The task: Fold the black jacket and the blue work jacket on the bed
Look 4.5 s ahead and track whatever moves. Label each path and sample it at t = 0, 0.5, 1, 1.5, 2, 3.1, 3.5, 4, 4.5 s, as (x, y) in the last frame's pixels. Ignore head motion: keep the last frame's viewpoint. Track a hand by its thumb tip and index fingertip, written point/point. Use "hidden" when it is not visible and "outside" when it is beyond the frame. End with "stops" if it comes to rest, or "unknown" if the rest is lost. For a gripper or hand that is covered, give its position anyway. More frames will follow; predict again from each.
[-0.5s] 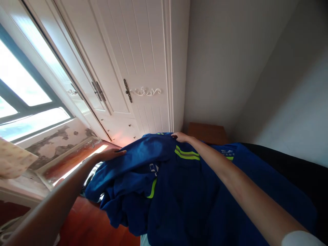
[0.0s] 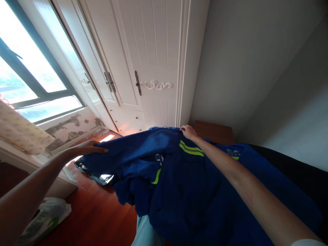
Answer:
blue work jacket with reflective stripes: (205, 188) outside outside (212, 219) (209, 219) (217, 214) (216, 213) (211, 215) (210, 194)
left hand: (110, 151)/(106, 152) (126, 99)/(112, 100) (269, 139)/(230, 157) unknown
right hand: (183, 131)/(180, 130) (170, 131)/(169, 129) (275, 127)/(206, 143) outside/(271, 239) outside outside outside (219, 200)/(217, 198) (180, 131)/(183, 130)

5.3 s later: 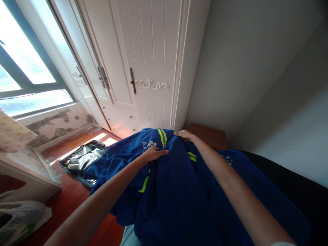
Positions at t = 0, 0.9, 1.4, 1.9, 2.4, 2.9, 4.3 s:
blue work jacket with reflective stripes: (200, 195) (200, 196) (199, 196) (199, 193) (199, 189) (198, 185) (197, 189)
left hand: (168, 152)/(162, 155) (162, 154)/(159, 153) (162, 153)/(160, 153) (166, 152)/(160, 153) (186, 128)/(179, 131) (191, 138)/(187, 138) (194, 137)/(192, 135)
right hand: (174, 134)/(177, 137) (176, 136)/(178, 135) (194, 139)/(200, 144) unknown

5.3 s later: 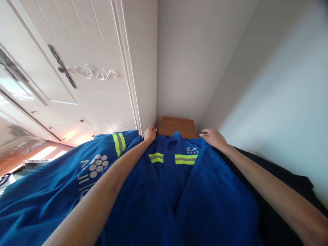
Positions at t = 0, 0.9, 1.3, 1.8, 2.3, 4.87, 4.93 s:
blue work jacket with reflective stripes: (173, 188) (176, 219) (176, 219) (176, 209) (178, 217) outside outside
left hand: (156, 129)/(155, 131) outside/(157, 217) outside outside outside unknown
right hand: (200, 135)/(200, 134) (197, 202)/(192, 181) outside/(185, 230) outside outside unknown

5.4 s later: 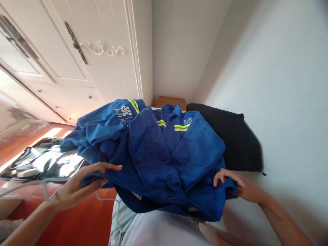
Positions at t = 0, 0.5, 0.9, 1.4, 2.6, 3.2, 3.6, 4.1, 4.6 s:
blue work jacket with reflective stripes: (171, 163) (169, 136) (173, 126) (174, 124) (171, 124) (173, 123) stops
left hand: (103, 180)/(106, 179) (112, 111)/(111, 109) (143, 104)/(140, 103) (146, 97)/(143, 99) (154, 105)/(153, 102) (153, 100)/(153, 102) (167, 112)/(166, 108) (163, 107)/(161, 106) (152, 119)/(151, 115)

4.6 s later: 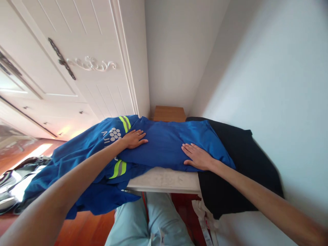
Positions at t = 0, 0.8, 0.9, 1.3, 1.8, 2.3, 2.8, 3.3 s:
left hand: (148, 141)/(147, 134) (148, 169)/(158, 155) (148, 165)/(156, 155) (148, 155)/(151, 148) (149, 158)/(152, 152) (150, 163)/(152, 155) (149, 164)/(153, 156) (142, 167)/(149, 156)
right hand: (182, 164)/(179, 149) (192, 167)/(183, 158) (195, 165)/(187, 158) (212, 159)/(201, 153) (246, 163)/(235, 159) (235, 165)/(234, 160) (235, 167)/(235, 162) (237, 168)/(238, 165)

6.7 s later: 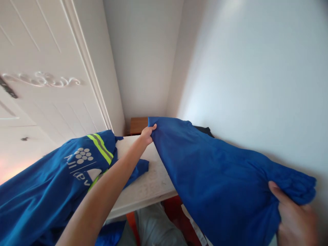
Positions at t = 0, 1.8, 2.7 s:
blue work jacket with reflective stripes: (223, 181) (200, 164) (202, 165)
right hand: (265, 180)/(277, 178) (231, 194)/(225, 195) (200, 141)/(195, 139)

